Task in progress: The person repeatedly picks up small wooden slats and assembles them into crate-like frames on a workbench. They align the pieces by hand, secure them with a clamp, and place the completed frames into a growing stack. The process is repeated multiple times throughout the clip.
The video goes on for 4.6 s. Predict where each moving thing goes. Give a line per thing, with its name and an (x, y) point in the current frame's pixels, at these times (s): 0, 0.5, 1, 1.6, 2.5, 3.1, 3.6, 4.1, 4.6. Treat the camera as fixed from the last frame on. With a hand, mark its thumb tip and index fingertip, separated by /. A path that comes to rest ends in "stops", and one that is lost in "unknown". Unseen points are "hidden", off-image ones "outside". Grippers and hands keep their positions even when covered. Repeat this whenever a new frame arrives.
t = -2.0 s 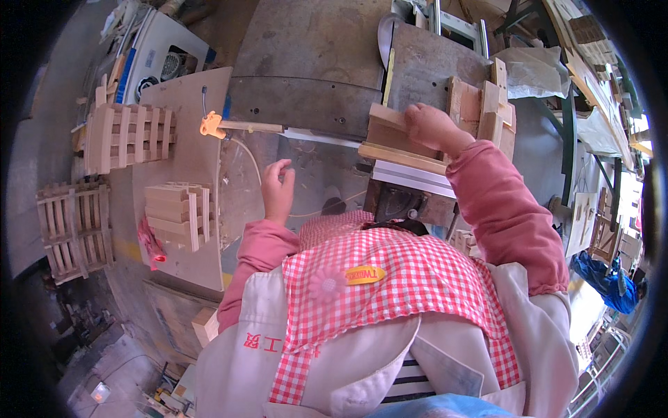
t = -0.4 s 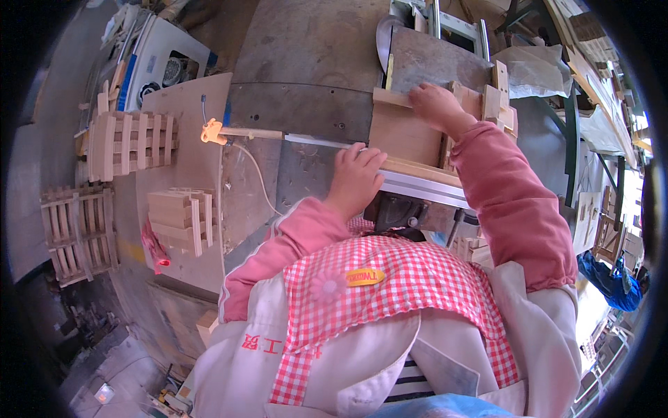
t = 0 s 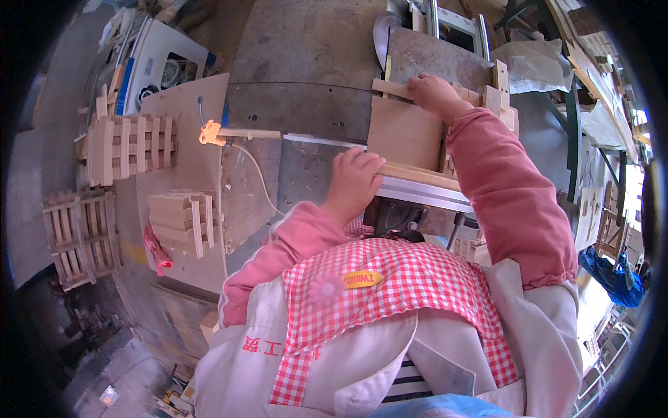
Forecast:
bunch of wooden slats: (405, 123) (408, 130) (408, 130) (405, 129) (396, 129) (397, 128) (417, 137) stops
wooden push block with handle: (492, 100) (492, 100) (492, 100) (492, 100) (415, 114) (409, 113) (406, 119) stops
left hand: (377, 176)/(380, 159) (378, 92)/(375, 90) (364, 109)/(369, 113) (370, 85)/(367, 81) (379, 92)/(375, 85) (380, 94)/(377, 87) (360, 114)/(359, 111) (366, 126)/(364, 124) (362, 135)/(364, 134)
right hand: (414, 91)/(412, 89) (435, 100)/(426, 96) (506, 129)/(506, 119) (504, 141)/(511, 131) (413, 108)/(426, 100) (401, 112)/(414, 104) (405, 108)/(411, 111) (403, 109)/(411, 114) (404, 110)/(414, 116)

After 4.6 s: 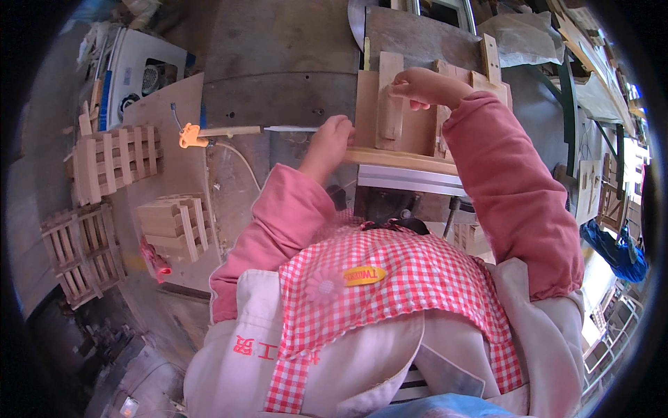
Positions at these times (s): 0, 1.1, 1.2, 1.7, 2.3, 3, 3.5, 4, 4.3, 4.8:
bunch of wooden slats: (405, 119) (405, 118) (404, 119) (375, 113) (373, 103) (373, 86) (373, 70) (372, 52) (373, 43) (373, 30)
wooden push block with handle: (390, 102) (389, 102) (389, 102) (390, 100) (391, 89) (392, 72) (392, 57) (391, 40) (391, 30) (391, 18)
sliding saw table with fence and clamped jig: (428, 113) (428, 113) (428, 113) (428, 113) (437, 94) (438, 77) (437, 63) (437, 47) (437, 38) (436, 27)
left hand: (345, 121)/(348, 119) (346, 117)/(343, 111) (347, 119)/(346, 114) (349, 129)/(347, 120) (400, 191)/(414, 156) (402, 171)/(417, 134) (405, 155)/(412, 123) (406, 136)/(416, 102) (408, 124)/(415, 91) (410, 109)/(415, 76)
right hand: (388, 91)/(399, 96) (390, 90)/(396, 93) (389, 89)/(395, 93) (382, 109)/(398, 91) (385, 99)/(400, 86) (385, 80)/(401, 69) (386, 65)/(401, 54) (384, 50)/(400, 39) (382, 42)/(400, 31) (384, 29)/(400, 19)

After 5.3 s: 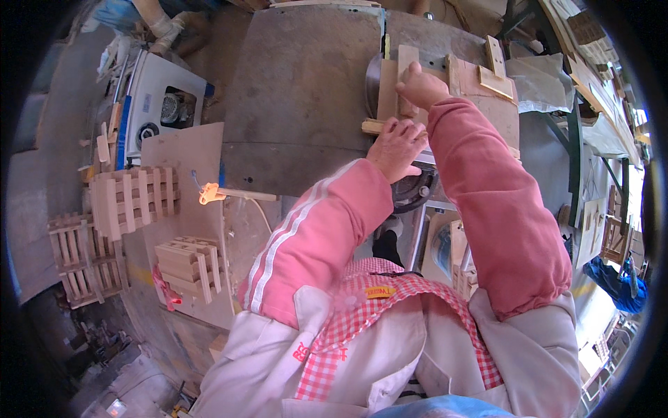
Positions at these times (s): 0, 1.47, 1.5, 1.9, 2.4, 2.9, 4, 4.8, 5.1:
bunch of wooden slats: (388, 89) (401, 212) (401, 212) (395, 214) (395, 215) (394, 222) (390, 224) (392, 222) (386, 242)
wooden push block with handle: (408, 80) (480, 203) stops
sliding saw table with fence and clamped jig: (451, 86) (435, 218) (434, 221) (435, 234) stops
left hand: (418, 172)/(425, 141) (400, 285)/(410, 259) (400, 285)/(409, 260) (364, 194)/(356, 182) (364, 192)/(359, 182) (368, 204)/(355, 200) (364, 235)/(351, 228) (383, 223)/(384, 205) (380, 237)/(378, 229)
right hand: (401, 84)/(415, 73) (472, 199)/(483, 181) (466, 196)/(475, 177) (411, 180)/(410, 169) (409, 177)/(405, 172) (403, 199)/(399, 190) (396, 221)/(395, 201) (401, 225)/(399, 208) (399, 241)/(395, 226)

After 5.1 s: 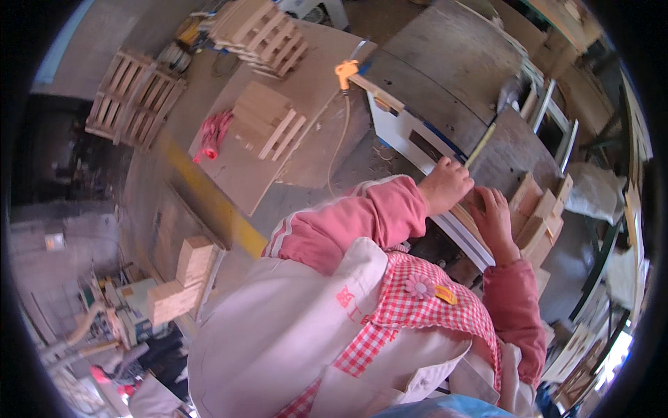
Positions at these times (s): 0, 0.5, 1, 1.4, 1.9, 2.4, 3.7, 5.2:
bunch of wooden slats: (469, 194) (238, 122) (243, 131) (248, 130) (246, 132) hidden hidden hidden
left hand: (462, 192)/(464, 184) (251, 131)/(254, 131) (242, 129)/(246, 136) (248, 129)/(253, 135) (240, 127)/(238, 133) (281, 94)/(274, 97) (477, 220)/(490, 211) (469, 219)/(484, 209)
right hand: (473, 205)/(477, 189) (487, 219)/(492, 210) (487, 219)/(491, 213) (487, 220)/(490, 214) (486, 220)/(489, 215) (484, 224)/(488, 219) (504, 258)/(512, 249) (477, 311)/(477, 322)

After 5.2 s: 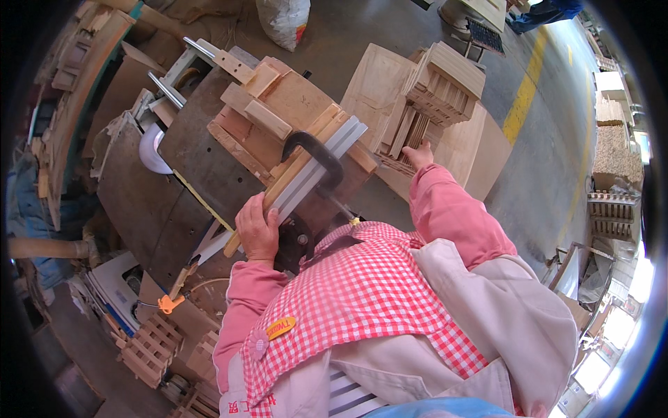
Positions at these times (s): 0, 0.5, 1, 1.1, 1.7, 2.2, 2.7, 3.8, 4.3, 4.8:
bunch of wooden slats: (415, 134) (424, 131) (367, 139) (370, 128) (230, 219) (245, 217) (281, 198) (279, 177) (234, 186) (228, 186)
orange air blow gun: (169, 303) (169, 303) (169, 303) (169, 303) (169, 303) (169, 303) (179, 292) (201, 257) (161, 305) (173, 304)
left hand: (274, 211)/(262, 194) (277, 207)/(263, 192) (274, 203)/(265, 190) (275, 202)/(265, 189) (243, 223)/(249, 202) (212, 263)/(206, 246) (182, 285)/(177, 288) (214, 262)/(207, 257) (163, 298)/(164, 297) (197, 304)/(190, 306)
right hand: (407, 145)/(421, 141) (422, 156)/(424, 144) (384, 161)/(389, 143) (383, 161)/(388, 147) (270, 247)/(256, 216) (258, 240)/(250, 227) (283, 208)/(284, 206) (282, 192)/(281, 182) (253, 192)/(243, 177) (240, 181)/(226, 176)

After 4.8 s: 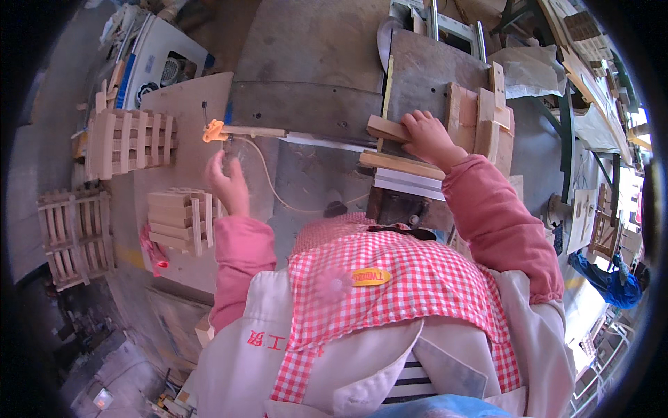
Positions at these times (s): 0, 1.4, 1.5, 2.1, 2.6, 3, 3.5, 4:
bunch of wooden slats: (397, 132) (407, 132) (407, 133) (408, 123) stops
wooden push block with handle: (486, 127) (486, 127) (486, 127) (486, 127) (486, 127) (486, 127) (483, 131) (475, 103)
left hand: (235, 160)/(224, 152) (297, 183)/(293, 171) (297, 182)/(293, 171) (324, 158)/(323, 150) (371, 89)/(369, 87) (369, 104)/(367, 107) (370, 88)/(368, 83) (375, 90)/(373, 82)
right hand: (409, 143)/(406, 126) (417, 117)/(413, 110) (418, 118)/(413, 111) (419, 93)/(415, 89) (429, 98)/(419, 94) (479, 107)/(476, 94) (493, 127)/(507, 117) (473, 106)/(478, 91)

